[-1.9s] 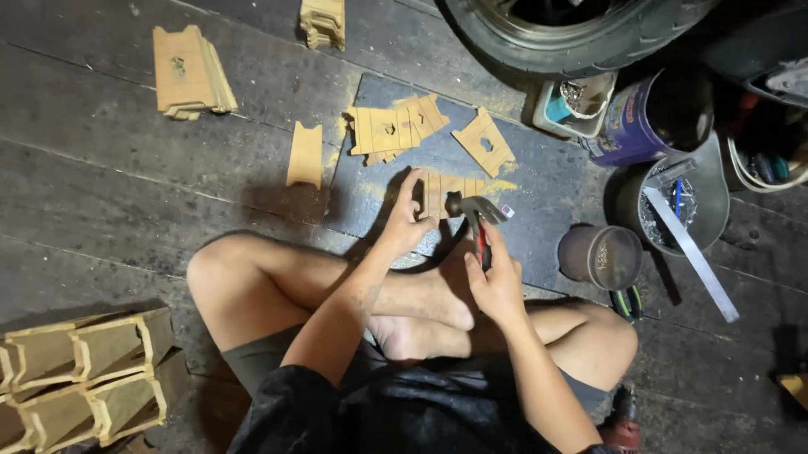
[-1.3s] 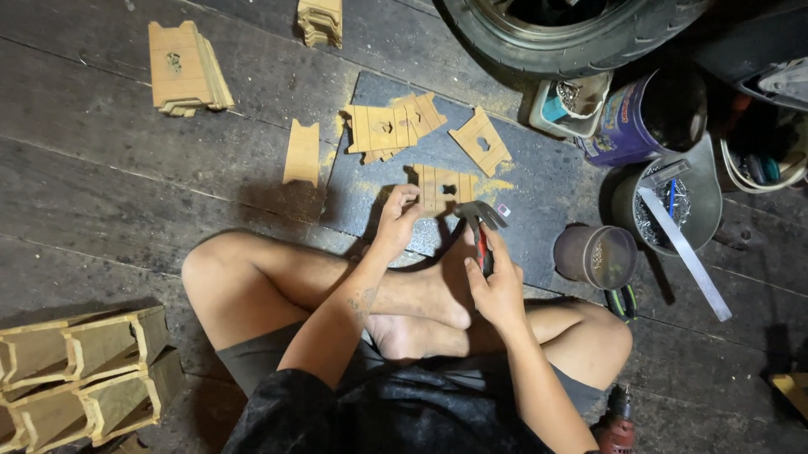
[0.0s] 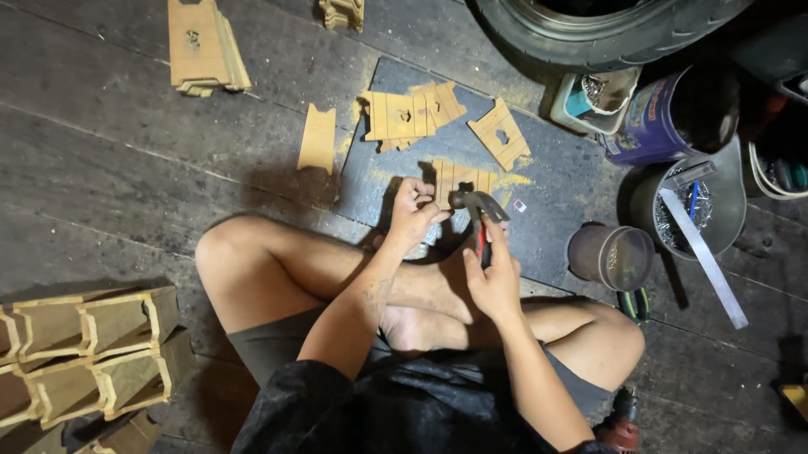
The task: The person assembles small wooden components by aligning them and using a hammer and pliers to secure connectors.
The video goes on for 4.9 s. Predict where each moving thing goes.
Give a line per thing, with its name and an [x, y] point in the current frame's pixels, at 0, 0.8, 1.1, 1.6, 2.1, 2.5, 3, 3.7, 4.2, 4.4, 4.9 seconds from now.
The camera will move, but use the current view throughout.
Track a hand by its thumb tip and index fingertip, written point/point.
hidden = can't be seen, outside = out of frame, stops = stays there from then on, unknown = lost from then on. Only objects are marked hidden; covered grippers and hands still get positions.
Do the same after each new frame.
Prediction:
claw hammer with red and black handle: [480, 221] [543, 232] stops
pliers with green and black handles: [634, 303] [673, 297] [643, 299] [685, 349] [470, 235] [463, 236] [577, 251] [565, 232] stops
wide wooden panel with apple-shaped hole: [462, 184] [454, 185] [460, 184] [464, 186] [463, 183] [461, 182] [462, 183] [573, 294] [579, 345] stops
narrow notched wooden slat: hidden hidden hidden hidden hidden hidden hidden [529, 289] [524, 344] [531, 356] [526, 358]
left hand: [438, 207]/[426, 190] [435, 205]/[421, 177] [440, 200]/[420, 175] [436, 200]/[436, 194] [436, 197]/[433, 185] [437, 196]/[435, 184] [441, 201]/[436, 186] [532, 351]/[532, 298] [520, 355]/[538, 277] [527, 359]/[543, 298] [515, 366]/[506, 348]
right hand: [468, 252]/[483, 212] [646, 300]/[655, 293] [616, 306]/[643, 291] [631, 371]/[650, 373] [469, 279]/[480, 270] [457, 283]/[470, 272] [556, 260]/[566, 264] [502, 315]/[595, 264] [568, 342]/[594, 307] [574, 348]/[594, 320] [539, 370]/[590, 327]

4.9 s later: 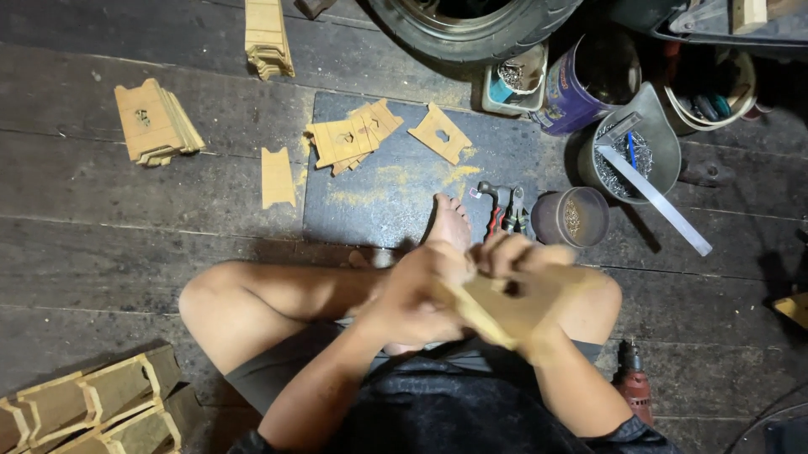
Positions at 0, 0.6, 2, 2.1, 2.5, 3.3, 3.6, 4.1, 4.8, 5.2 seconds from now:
claw hammer with red and black handle: [495, 208] [495, 208] [499, 212] [499, 213] [518, 218] [333, 233] [332, 234] [334, 228] [327, 238] [430, 202]
wide wooden panel with apple-shaped hole: [524, 296] [524, 263] [351, 198] [340, 201] [326, 206] [329, 203] [334, 202] [321, 199] [326, 203] [314, 205]
narrow notched wooden slat: [477, 315] [293, 173] [263, 189] stops
left hand: [466, 323]/[459, 311] [293, 184]/[273, 172] [338, 207]/[327, 198] [320, 212]/[317, 205] [302, 208]/[304, 197] [309, 203]/[307, 194] [308, 204]/[308, 194] [300, 202]/[297, 191] [300, 203]/[300, 194] [291, 209]/[287, 198]
right hand: [496, 325]/[527, 275] [488, 307]/[530, 231] [488, 242]/[515, 222] [491, 242]/[517, 221] [518, 240]/[529, 235] [339, 257]/[334, 224] [346, 255]/[331, 226] [340, 250]/[333, 219] [332, 254]/[324, 226] [422, 229]/[434, 199]

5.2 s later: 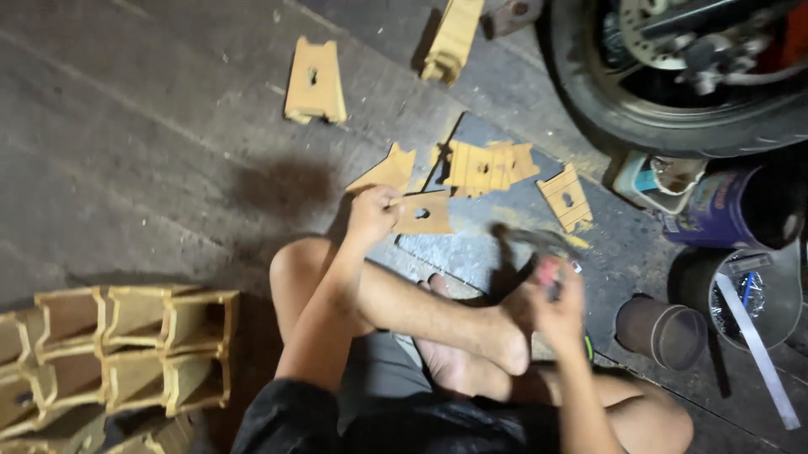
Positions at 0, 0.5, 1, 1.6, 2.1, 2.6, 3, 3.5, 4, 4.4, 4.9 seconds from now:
claw hammer with red and black handle: [545, 261] [636, 296] [623, 328] stops
wide wooden panel with apple-shaped hole: [423, 213] [564, 235] [635, 289] [622, 297] [619, 292] [617, 290] [607, 294] [614, 289] [606, 291] stops
bunch of narrow wooden slats: [453, 38] [453, 38] [453, 38] [460, 22] [459, 9] [462, 23] [448, 20] [436, 24] [450, 17] [449, 11] [391, 159]
left hand: [401, 208]/[401, 196] [528, 239]/[527, 226] [585, 288]/[585, 274] [466, 46]/[445, 10] [460, 29]/outside [477, 56]/[450, 5] [461, 41]/outside [453, 42]/[424, 0] [462, 42]/[440, 4] [463, 30]/outside [392, 180]/[380, 137]
right hand: [526, 283]/[551, 259] [621, 308]/[640, 298] [598, 296]/[601, 268] [592, 298]/[604, 278] [588, 294]/[608, 275] [587, 291]/[600, 273] [578, 295]/[593, 281] [587, 287]/[607, 273] [577, 291]/[589, 280] [579, 292]/[592, 278] [576, 293]/[604, 274]

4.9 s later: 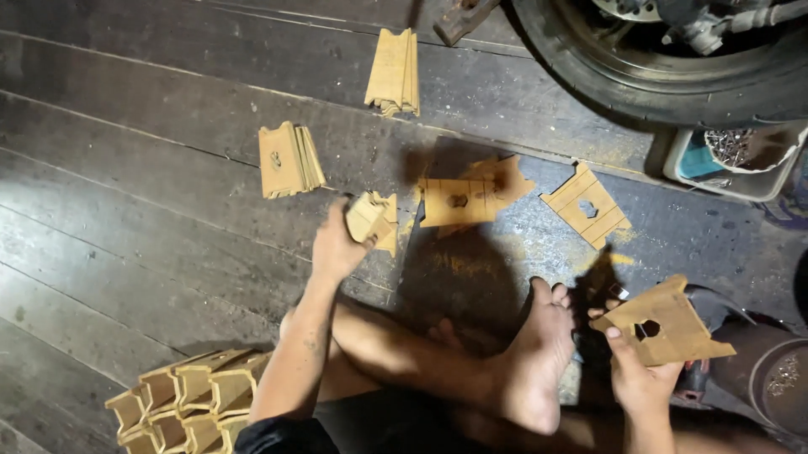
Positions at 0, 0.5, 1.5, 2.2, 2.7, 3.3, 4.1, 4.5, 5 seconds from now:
bunch of narrow wooden slats: [366, 217] [361, 230] [355, 231] [381, 211] [374, 218] [368, 223] [350, 233] [362, 226] [359, 245]
left hand: [369, 239]/[348, 200] [378, 246]/[348, 203] [374, 245]/[353, 212] [407, 224]/[362, 198] [381, 248]/[364, 188] [380, 237]/[354, 193] [358, 232]/[354, 191] [361, 243]/[370, 187] [328, 224]/[332, 234]
right hand: [611, 333]/[653, 303] [616, 332]/[650, 310] [611, 331]/[636, 308] [610, 336]/[643, 306] [611, 338]/[645, 307] [613, 336]/[650, 306] [613, 334]/[644, 308] [611, 333]/[650, 306] [610, 335]/[650, 304]

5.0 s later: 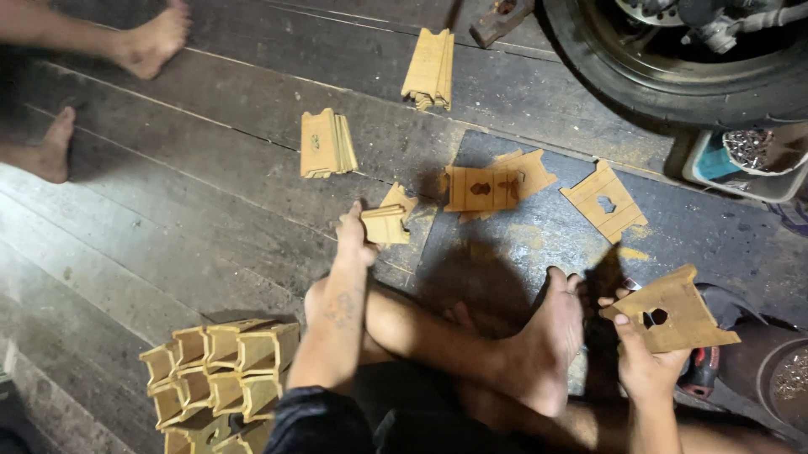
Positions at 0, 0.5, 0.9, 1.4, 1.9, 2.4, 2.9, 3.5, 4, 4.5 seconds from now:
bunch of narrow wooden slats: [384, 226] [382, 213] [388, 211] [391, 213] [388, 205] [397, 213] [397, 221] stops
narrow notched wooden slat: hidden hidden hidden hidden hidden hidden hidden [433, 58] [424, 50] [426, 88]
narrow notched wooden slat: hidden hidden hidden hidden hidden hidden hidden [423, 55] [410, 55] [408, 88]
left hand: [358, 203]/[360, 214] [368, 225]/[371, 218] [387, 218]/[365, 201] [401, 220]/[379, 177] [403, 235]/[420, 237] [427, 220]/[386, 174] [402, 232]/[407, 180] [446, 86]/[416, 60] [418, 95]/[399, 63] [417, 139]/[394, 94]
right hand: [621, 319]/[662, 291] [621, 324]/[658, 294] [621, 322]/[657, 296] [630, 324]/[665, 302] [627, 324]/[664, 300] [619, 322]/[643, 299] [619, 325]/[651, 297] [632, 325]/[659, 299] [626, 326]/[649, 303] [624, 323]/[642, 300]

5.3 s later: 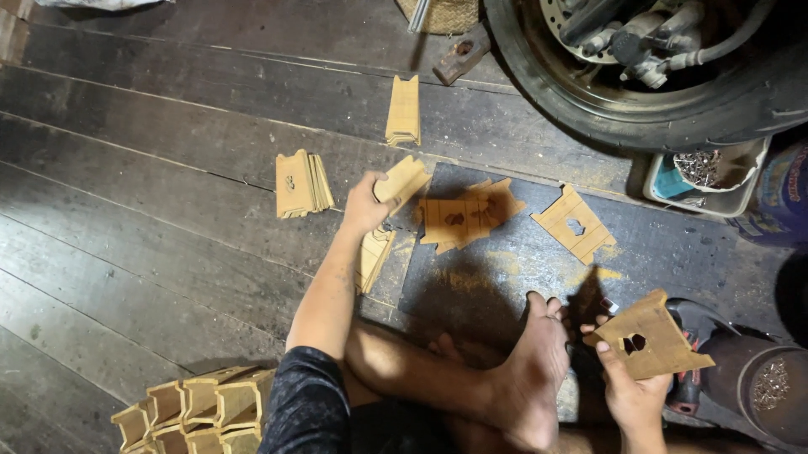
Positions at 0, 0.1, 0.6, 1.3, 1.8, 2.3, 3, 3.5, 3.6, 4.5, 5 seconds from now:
wide wooden panel with apple-shaped hole: [645, 339] [647, 340] [642, 338] [640, 334] [643, 337] [652, 343] [568, 301] [554, 288] [554, 290] [555, 280] [558, 274]
narrow notched wooden slat: [404, 184] [406, 186] [406, 187] [406, 187] [407, 184] [369, 207] [527, 300] [522, 289] [519, 287] hidden hidden
narrow notched wooden slat: [396, 178] [394, 176] [373, 128] [393, 107] [405, 114] stops
left hand: [395, 202]/[388, 180] [390, 189]/[387, 177] [355, 141]/[360, 144] [399, 124]/[386, 121] [403, 211]/[388, 181] [364, 227]/[363, 212] [526, 299]/[519, 292] [520, 306]/[515, 299] [518, 299]/[513, 299] [546, 294]/[548, 269] [546, 292]/[545, 275]
right hand: [601, 346]/[618, 322] [603, 345]/[618, 322] [600, 342]/[627, 315] [598, 341]/[622, 314] [600, 341]/[623, 317] [626, 368]/[635, 324] [548, 335]/[594, 277] [543, 321]/[566, 264] [550, 325]/[585, 279] [572, 310]/[586, 314] [574, 310]/[588, 318]

